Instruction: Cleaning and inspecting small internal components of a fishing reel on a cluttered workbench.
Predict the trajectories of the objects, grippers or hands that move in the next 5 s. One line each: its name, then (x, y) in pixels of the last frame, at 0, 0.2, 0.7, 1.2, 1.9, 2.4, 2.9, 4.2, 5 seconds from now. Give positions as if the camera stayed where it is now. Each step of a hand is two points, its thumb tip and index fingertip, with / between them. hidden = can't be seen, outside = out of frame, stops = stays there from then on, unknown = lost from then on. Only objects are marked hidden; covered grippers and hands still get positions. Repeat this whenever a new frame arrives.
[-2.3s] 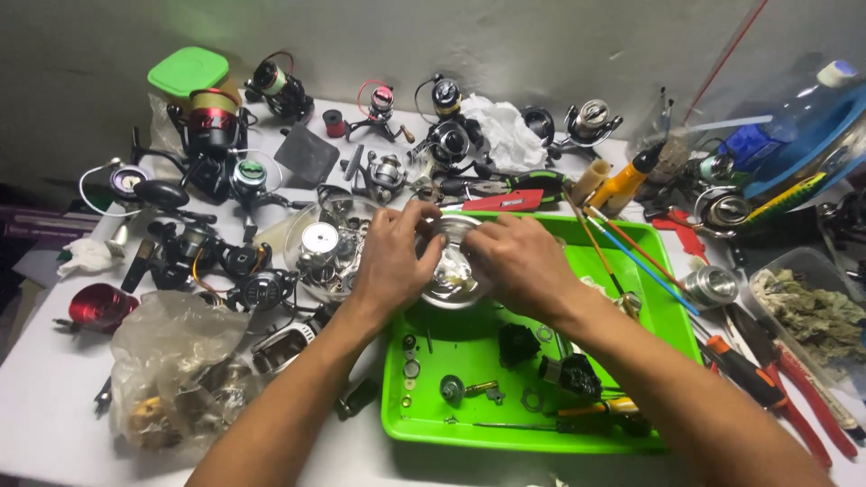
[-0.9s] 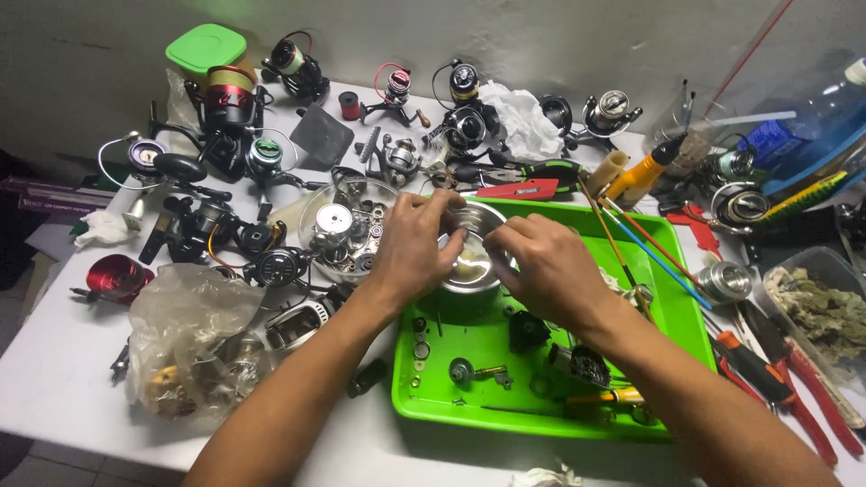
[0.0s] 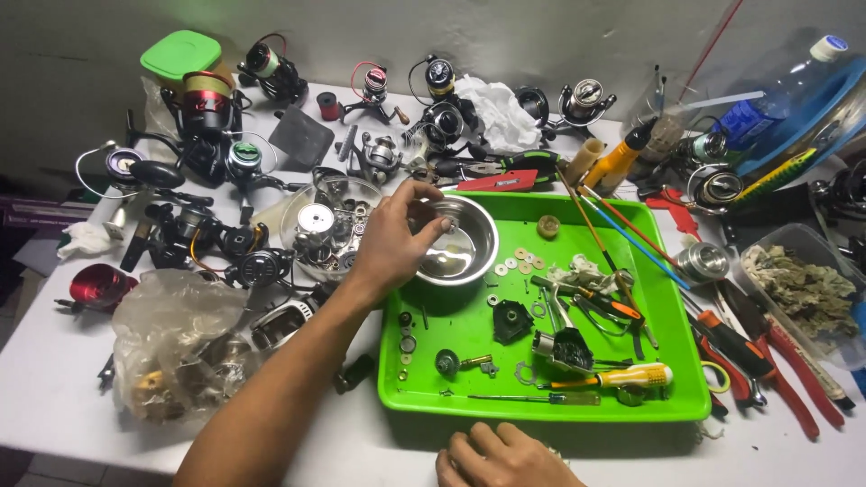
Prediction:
crumpled white tissue: (552, 455) (515, 473) (540, 441) (531, 280) (522, 300) (537, 298) (532, 299) (514, 294) (525, 300)
small round clutch bearing: (445, 222) (453, 221) (476, 231) (510, 272) hidden hidden hidden hidden hidden
left hand: (451, 226)/(443, 202) (453, 222)/(440, 201) (471, 232)/(463, 210) (517, 285)/(514, 249) (519, 279)/(528, 253) (531, 315)/(531, 290) (529, 298)/(525, 293) (514, 296)/(507, 289) (517, 303)/(525, 261)
right hand: (450, 451)/(450, 451) (503, 476)/(494, 472) (563, 444)/(549, 418) (534, 291)/(529, 254) (528, 304)/(519, 279) (552, 289)/(542, 274) (532, 306)/(529, 288) (521, 315)/(531, 282) (530, 300)/(523, 277)

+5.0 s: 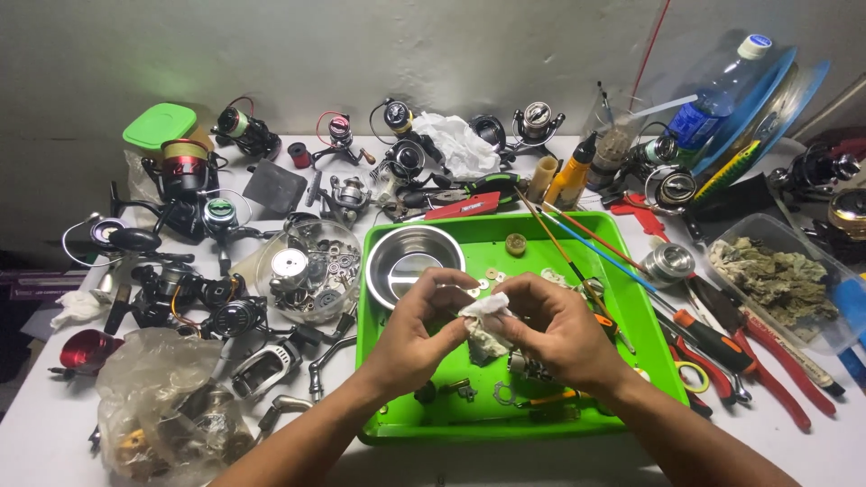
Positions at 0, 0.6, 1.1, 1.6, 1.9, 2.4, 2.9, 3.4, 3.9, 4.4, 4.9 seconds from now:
crumpled white tissue: (486, 322) (481, 338) (475, 351) (505, 315) (493, 308) (508, 310) (493, 306) (483, 306) (496, 305) (491, 299) (496, 297)
left hand: (475, 327)/(478, 285) (422, 368)/(494, 268) (423, 351)/(472, 246) (470, 332)/(479, 269) (438, 345)/(463, 249) (491, 334)/(477, 262) (472, 319)/(464, 283) (477, 315)/(464, 301) (475, 323)/(472, 297) stops
right hand: (488, 322)/(481, 300) (474, 337)/(467, 339) (481, 361)/(474, 345) (510, 320)/(506, 311) (500, 320)/(495, 300) (505, 309)/(501, 305) (496, 310)/(490, 291) (492, 311)/(499, 285) (487, 325)/(487, 303) (492, 310)/(480, 303) (498, 303)/(487, 293)

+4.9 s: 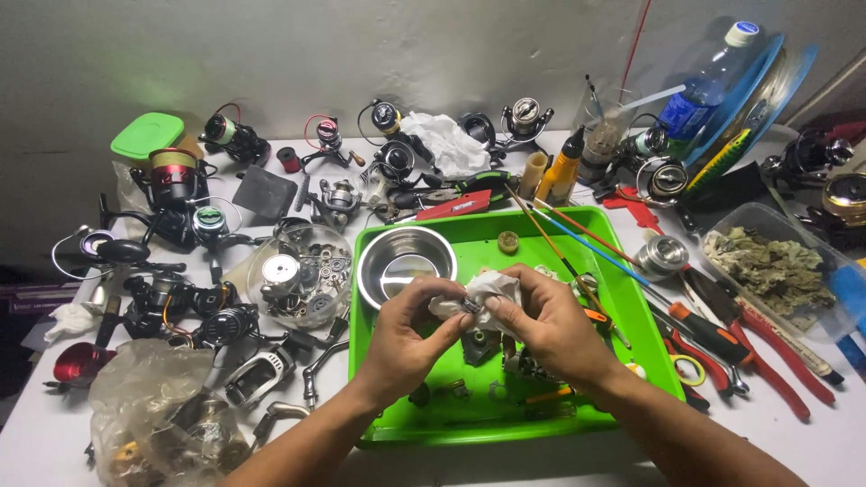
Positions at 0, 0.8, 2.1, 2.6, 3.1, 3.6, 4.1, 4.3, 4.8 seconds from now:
crumpled white tissue: (487, 296) (492, 294) (503, 281) (489, 286) (489, 301) (494, 308) (491, 306) (498, 327) (506, 317)
small round clutch bearing: (472, 306) (465, 296) (455, 311) (459, 320) (430, 291) (436, 293) (427, 291) (436, 300) (430, 301)
left hand: (469, 321)/(463, 292) (458, 302)/(461, 299) (443, 307)/(448, 306) (450, 316)/(455, 316) (415, 287)/(422, 289) (417, 287)/(426, 286) (407, 285)/(416, 283) (418, 293)/(427, 291) (410, 292)/(422, 293)
right hand: (489, 302)/(478, 292) (493, 309)/(496, 296) (511, 278)/(513, 288) (493, 295)/(475, 276) (489, 299)/(488, 303) (482, 310)/(468, 294) (511, 292)/(486, 282) (483, 324)/(469, 292) (503, 306)/(483, 295)

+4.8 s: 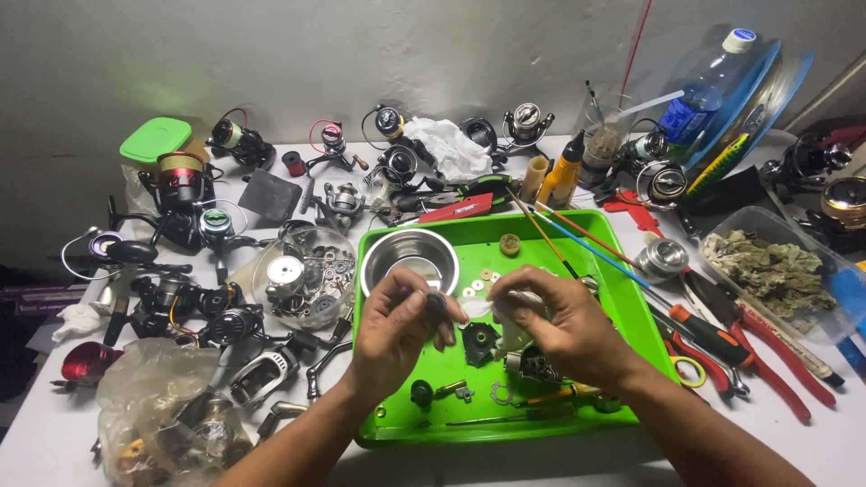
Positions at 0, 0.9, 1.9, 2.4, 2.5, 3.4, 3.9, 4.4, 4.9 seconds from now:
crumpled white tissue: (509, 319) (501, 323) (501, 316) (493, 311) (492, 315) (506, 322) (482, 328) (502, 320) (479, 314)
small round clutch bearing: (434, 303) (466, 325) (451, 305) (449, 292) (455, 295) (469, 305) stops
left hand: (414, 294)/(426, 295) (456, 324)/(457, 324) (440, 302)/(448, 303) (442, 294)/(442, 299) (450, 300)/(446, 305) (465, 316)/(461, 315) (464, 314)/(471, 298) (469, 325)/(472, 305) (465, 317)/(470, 303)
right hand: (506, 308)/(486, 297) (477, 340)/(478, 309) (484, 337)/(478, 298) (489, 316)/(484, 298) (484, 327)/(486, 306) (479, 326)/(480, 309) (480, 328)/(474, 312) (482, 330)/(485, 309) (491, 326)/(482, 313)

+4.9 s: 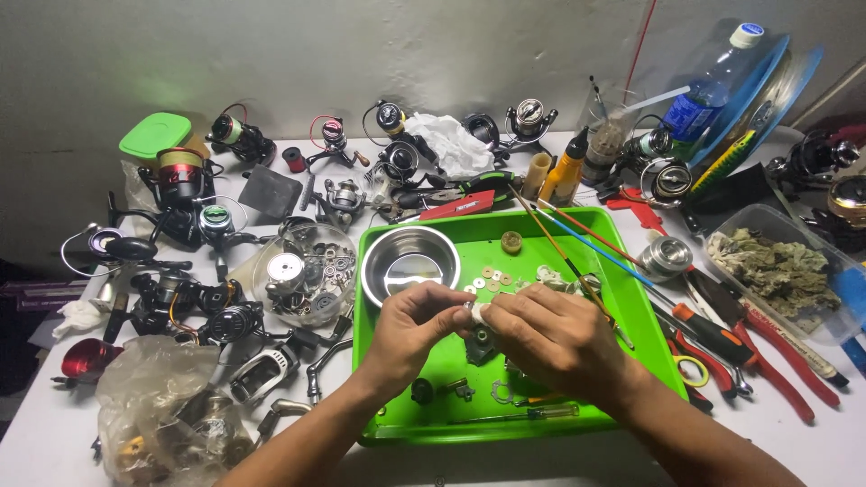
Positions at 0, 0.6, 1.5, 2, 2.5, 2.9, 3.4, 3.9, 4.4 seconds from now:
crumpled white tissue: (482, 314) (502, 317) (499, 317) (513, 321) (493, 323) (503, 318) (515, 323) (496, 431) (469, 470)
small round clutch bearing: (471, 310) (472, 311) (474, 314) (483, 323) (479, 319) (479, 316) (485, 327) (453, 298) (456, 298)
left hand: (467, 317)/(472, 302) (472, 323)/(471, 302) (475, 328)/(472, 304) (488, 342)/(478, 322) (480, 336)/(473, 318) (478, 330)/(475, 308) (484, 336)/(484, 318) (446, 307)/(437, 285) (449, 306)/(450, 296)
right hand: (494, 326)/(485, 313) (487, 344)/(491, 296) (486, 341)/(481, 298) (491, 323)/(493, 331) (486, 327)/(491, 318) (492, 336)/(487, 319) (497, 326)/(493, 339) (487, 448)/(484, 415) (493, 458)/(484, 443)

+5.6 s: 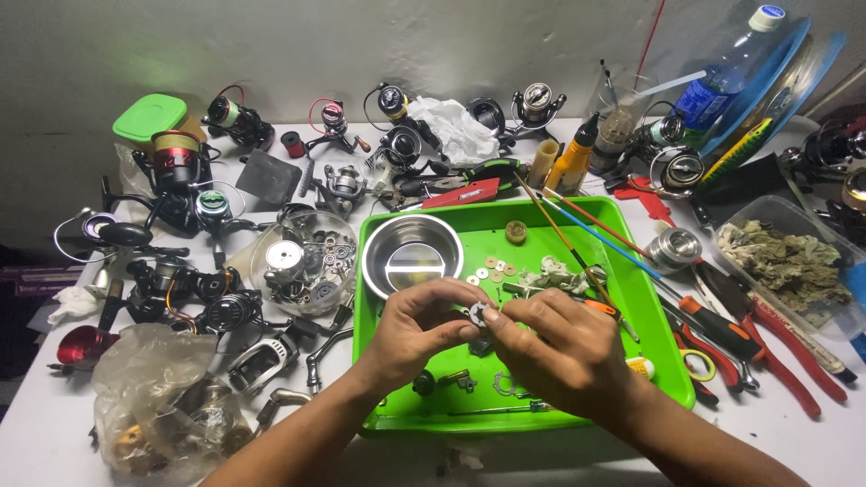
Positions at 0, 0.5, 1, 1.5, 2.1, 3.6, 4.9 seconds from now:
right hand: (494, 330)/(486, 316) (497, 331)/(496, 323) (497, 328)/(500, 324) (507, 333)/(495, 325) (506, 331)/(494, 325) (498, 333)/(499, 326) (484, 423)/(497, 406)

